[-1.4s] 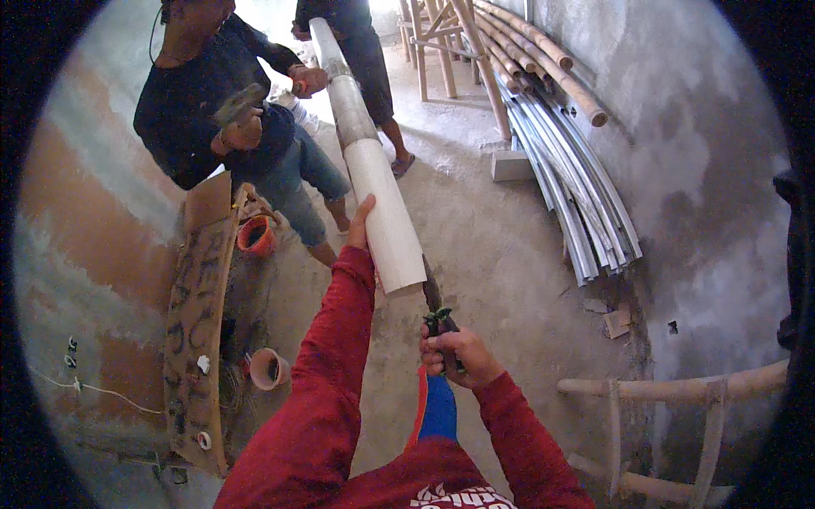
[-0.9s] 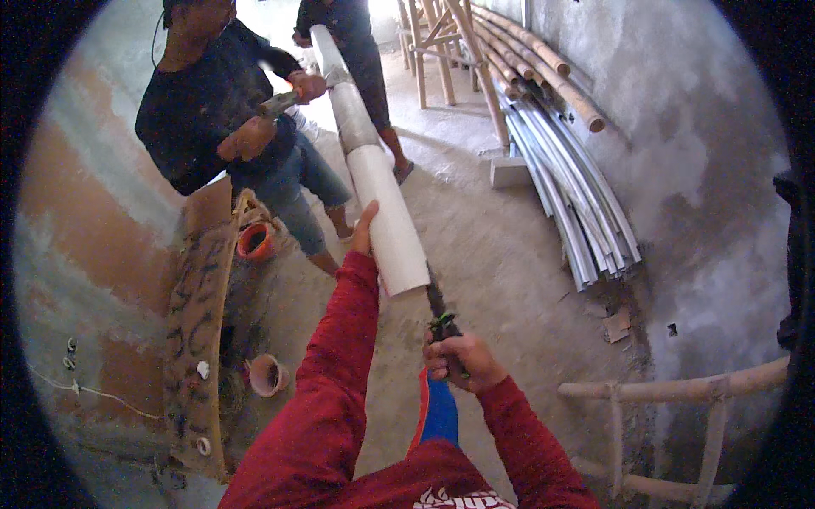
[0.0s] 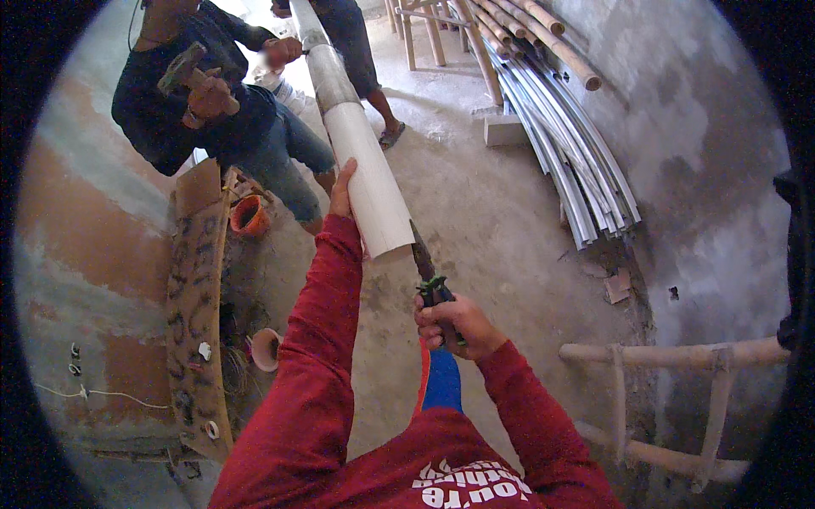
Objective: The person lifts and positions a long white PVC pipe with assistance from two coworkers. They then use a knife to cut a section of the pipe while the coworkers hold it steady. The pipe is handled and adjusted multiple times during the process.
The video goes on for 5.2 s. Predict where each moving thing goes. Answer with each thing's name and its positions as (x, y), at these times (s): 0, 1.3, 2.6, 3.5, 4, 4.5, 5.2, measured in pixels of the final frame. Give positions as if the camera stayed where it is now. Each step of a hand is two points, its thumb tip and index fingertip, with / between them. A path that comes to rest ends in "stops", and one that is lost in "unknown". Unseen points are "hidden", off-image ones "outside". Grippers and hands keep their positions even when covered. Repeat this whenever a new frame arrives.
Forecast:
long white PVC pipe: (345, 117) (356, 111) (352, 118) (325, 113) (327, 89) (357, 99) (376, 81)
knife-like chisel with black and green handle: (429, 280) (451, 280) (479, 300) (491, 170) (442, 147) (478, 184) (473, 220)
left hand: (351, 160)/(370, 161) (360, 150)/(382, 150) (360, 180)/(398, 177) (332, 212)/(364, 214) (324, 172)/(372, 171) (349, 141)/(388, 147) (369, 115)/(408, 118)
right hand: (425, 314)/(422, 306) (452, 316)/(446, 306) (494, 329)/(473, 318) (497, 191)/(496, 187) (447, 170)/(444, 164) (499, 204)/(474, 201) (485, 253)/(466, 241)

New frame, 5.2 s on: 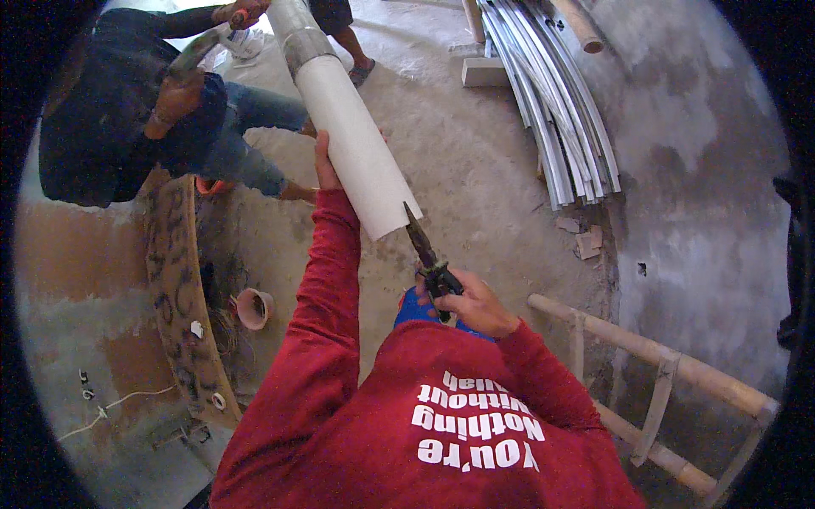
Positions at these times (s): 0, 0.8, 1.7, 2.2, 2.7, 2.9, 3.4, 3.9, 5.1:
long white PVC pipe: (325, 83) (328, 95) (313, 107) (310, 109) (312, 106) (314, 107) (313, 105) (313, 106) (308, 102)
knife-like chisel with black and green handle: (430, 262) (409, 259) (395, 280) (391, 276) (390, 276) (393, 275) (391, 282) stops
left hand: (317, 132)/(365, 120) (314, 136)/(367, 130) (303, 161)/(352, 147) (301, 164)/(349, 147) (303, 162)/(351, 146) (304, 163)/(352, 146) (302, 165)/(349, 148) stops
right hand: (439, 302)/(422, 284) (405, 298)/(406, 294) (392, 319)/(393, 310) (388, 313)/(389, 304) (387, 313)/(388, 305) (389, 311)/(390, 305) (386, 319)/(388, 309) stops

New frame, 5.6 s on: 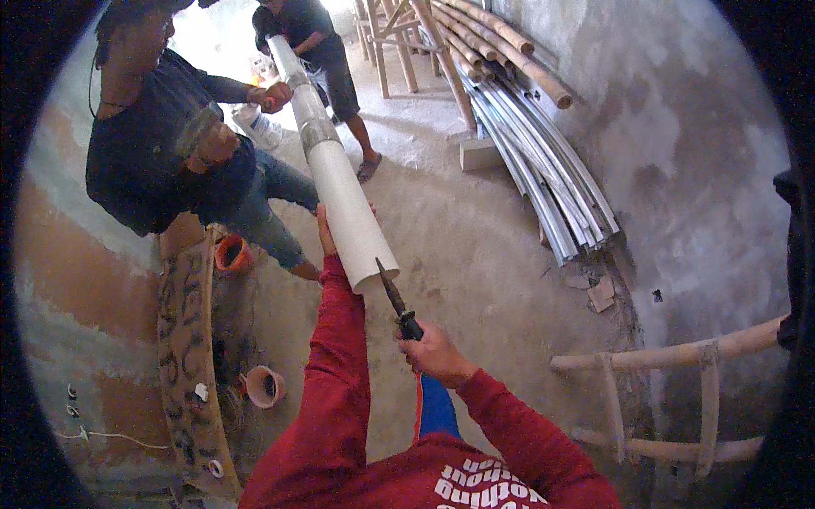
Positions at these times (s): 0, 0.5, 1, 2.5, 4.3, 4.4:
long white PVC pipe: (327, 153) (321, 157) (330, 177) (323, 154) (348, 156) (347, 158)
knife-like chisel with black and green handle: (400, 308) (394, 315) (411, 344) (359, 133) (280, 157) (290, 163)
left hand: (315, 208)/(356, 194) (309, 213)/(352, 200) (323, 239)/(372, 223) (310, 253)/(359, 247) (379, 225)/(384, 237) (382, 227)/(384, 238)
right hand: (398, 345)/(399, 339) (392, 353)/(393, 346) (417, 379)/(416, 373) (367, 140)/(366, 131) (291, 152)/(291, 154) (302, 155)/(302, 158)

